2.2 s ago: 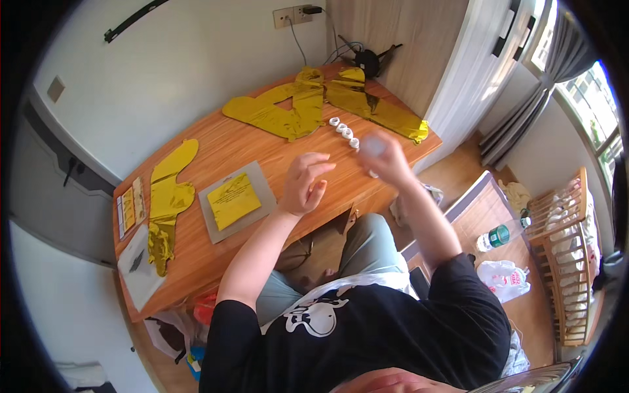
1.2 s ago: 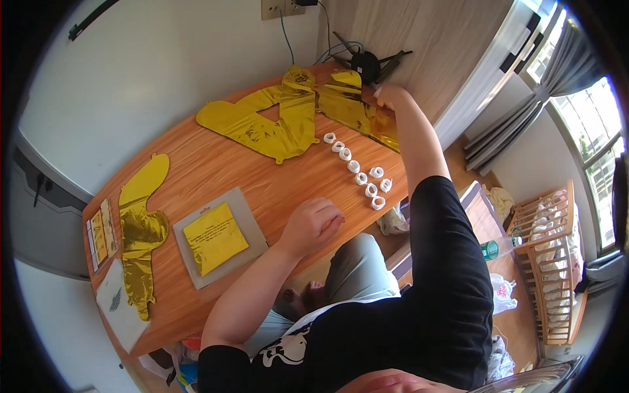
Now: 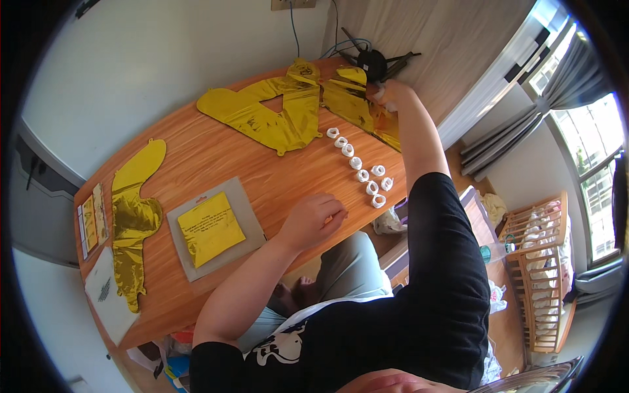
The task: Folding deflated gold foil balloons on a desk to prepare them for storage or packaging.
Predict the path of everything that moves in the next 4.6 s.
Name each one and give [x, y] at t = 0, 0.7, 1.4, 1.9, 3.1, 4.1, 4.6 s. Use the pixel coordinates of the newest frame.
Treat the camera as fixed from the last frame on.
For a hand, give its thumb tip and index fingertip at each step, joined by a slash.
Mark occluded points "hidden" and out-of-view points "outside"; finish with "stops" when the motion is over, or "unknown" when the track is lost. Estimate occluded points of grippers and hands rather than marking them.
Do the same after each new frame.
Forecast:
left hand: [343, 216]/[340, 214] [341, 211]/[338, 213] [337, 205]/[335, 208] [322, 192]/[320, 197] [336, 210]/[330, 211] [341, 213]/[336, 211] [341, 213]/[334, 213]
right hand: [375, 106]/[385, 94] [370, 97]/[386, 88] [432, 188]/[434, 186] [383, 314]/[393, 309] [437, 321]/[447, 327] [356, 104]/[360, 103] [333, 102]/[334, 101]

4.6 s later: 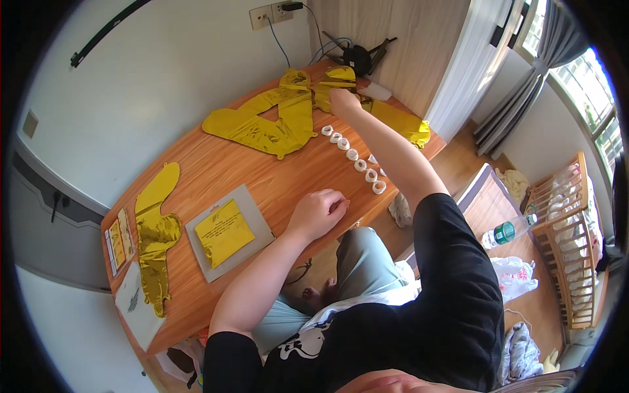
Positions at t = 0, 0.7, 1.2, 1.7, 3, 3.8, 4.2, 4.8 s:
packaged folded gold balloon with backing card: [227, 233] [227, 233] [227, 233] [227, 233] [245, 243] [249, 239] stops
left hand: [346, 204]/[341, 205] [344, 206]/[341, 207] [348, 205]/[344, 204] [354, 212]/[350, 209] [261, 245]/[253, 209] [273, 257]/[263, 213] [278, 259]/[268, 214] [272, 242]/[265, 210]
right hand: [331, 102]/[332, 101] [380, 75]/[380, 72] [385, 74]/[385, 72] [384, 147]/[381, 142] [291, 258]/[281, 245] [377, 94]/[379, 91] [384, 89]/[387, 87] [348, 162]/[348, 156]

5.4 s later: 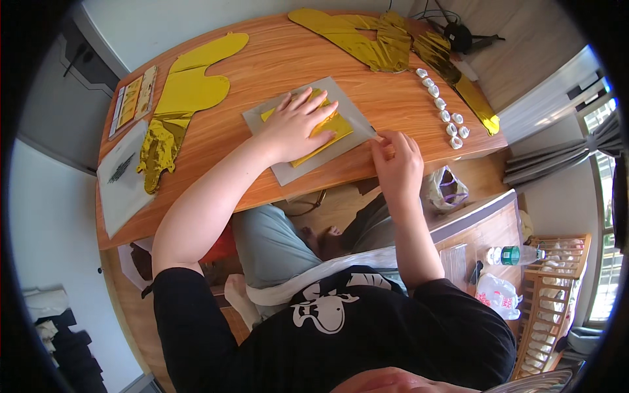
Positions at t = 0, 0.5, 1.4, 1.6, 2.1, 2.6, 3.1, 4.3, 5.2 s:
left hand: [333, 135]/[333, 102] [335, 137]/[328, 92] [329, 134]/[324, 90] [326, 129]/[324, 88] [280, 80]/[274, 64] [267, 80]/[268, 63] [266, 76]/[274, 63] [327, 136]/[320, 94] [294, 179]/[333, 112]
right hand: [376, 142]/[382, 139] [367, 149]/[368, 144] [325, 194]/[333, 159] [310, 198]/[324, 151] [308, 203]/[320, 153] [310, 203]/[319, 157] [313, 200]/[319, 155] [332, 183]/[336, 150] [348, 179]/[344, 150]

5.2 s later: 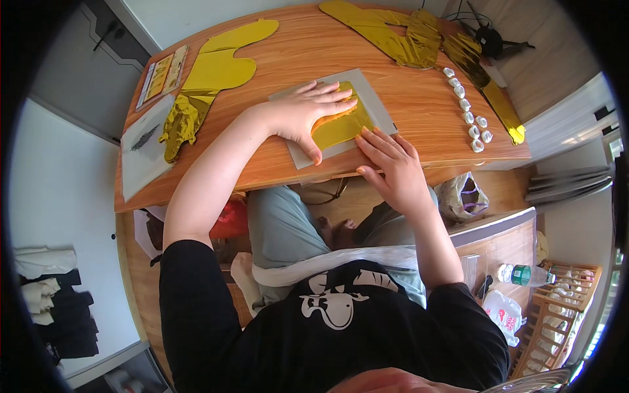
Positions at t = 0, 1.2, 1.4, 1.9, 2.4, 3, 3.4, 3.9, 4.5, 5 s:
packaged folded gold balloon with backing card: [332, 118] [334, 119] [333, 120] [334, 120] [336, 121] [348, 160] [351, 161] [344, 181] [341, 173] [339, 169]
left hand: [310, 162]/[355, 101] [314, 160]/[356, 101] [314, 162]/[354, 102] [314, 158]/[355, 101] [311, 165]/[355, 103] [307, 197]/[365, 141] [295, 227]/[335, 117] [302, 224]/[311, 200] [295, 212]/[294, 203] [295, 207]/[295, 195]
right hand: [362, 168]/[361, 139] [346, 172]/[345, 167] [362, 169]/[365, 164] [342, 170]/[343, 165] [490, 206]/[477, 208] [384, 188]/[385, 164] [387, 190]/[389, 175] [383, 221]/[382, 200] [383, 208]/[386, 203] [383, 197]/[385, 197]

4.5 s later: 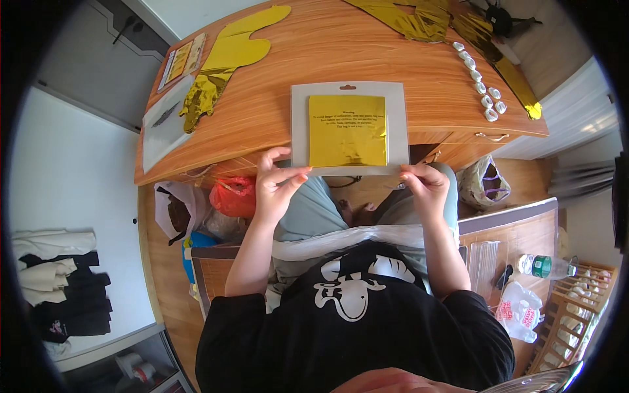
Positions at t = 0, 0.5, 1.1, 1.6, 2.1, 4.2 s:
packaged folded gold balloon with backing card: [348, 130] [349, 130] [344, 134] [347, 141] [325, 156] [504, 276]
left hand: [308, 178]/[307, 169] [309, 175]/[310, 164] [294, 172]/[291, 158] [288, 170]/[280, 153] [357, 190]/[370, 175] [380, 234]/[389, 220]
right hand: [397, 176]/[400, 172] [398, 168]/[400, 168] [400, 164]/[404, 153] [403, 169]/[400, 169] [369, 196]/[368, 197] [378, 243]/[374, 236]

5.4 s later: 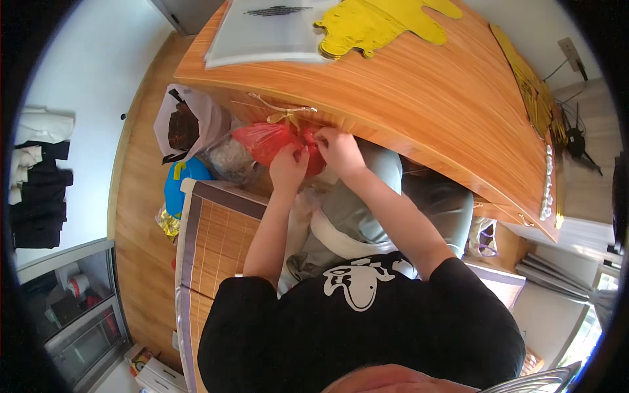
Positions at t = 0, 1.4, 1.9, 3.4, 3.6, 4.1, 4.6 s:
red plastic bag: [275, 144] [289, 160] [347, 175] hidden hidden hidden hidden
left hand: [305, 150]/[295, 152] [313, 180]/[305, 181] [273, 182]/[265, 163] [527, 71]/[525, 57] [513, 87]/[513, 76] [519, 108]/[519, 99] [519, 115]/[528, 107]
right hand: [318, 142]/[314, 136] [311, 157]/[302, 152] [407, 224]/[402, 215] [517, 122]/[516, 114] [518, 122]/[516, 115] [526, 118]/[525, 113] [528, 112]/[527, 112]

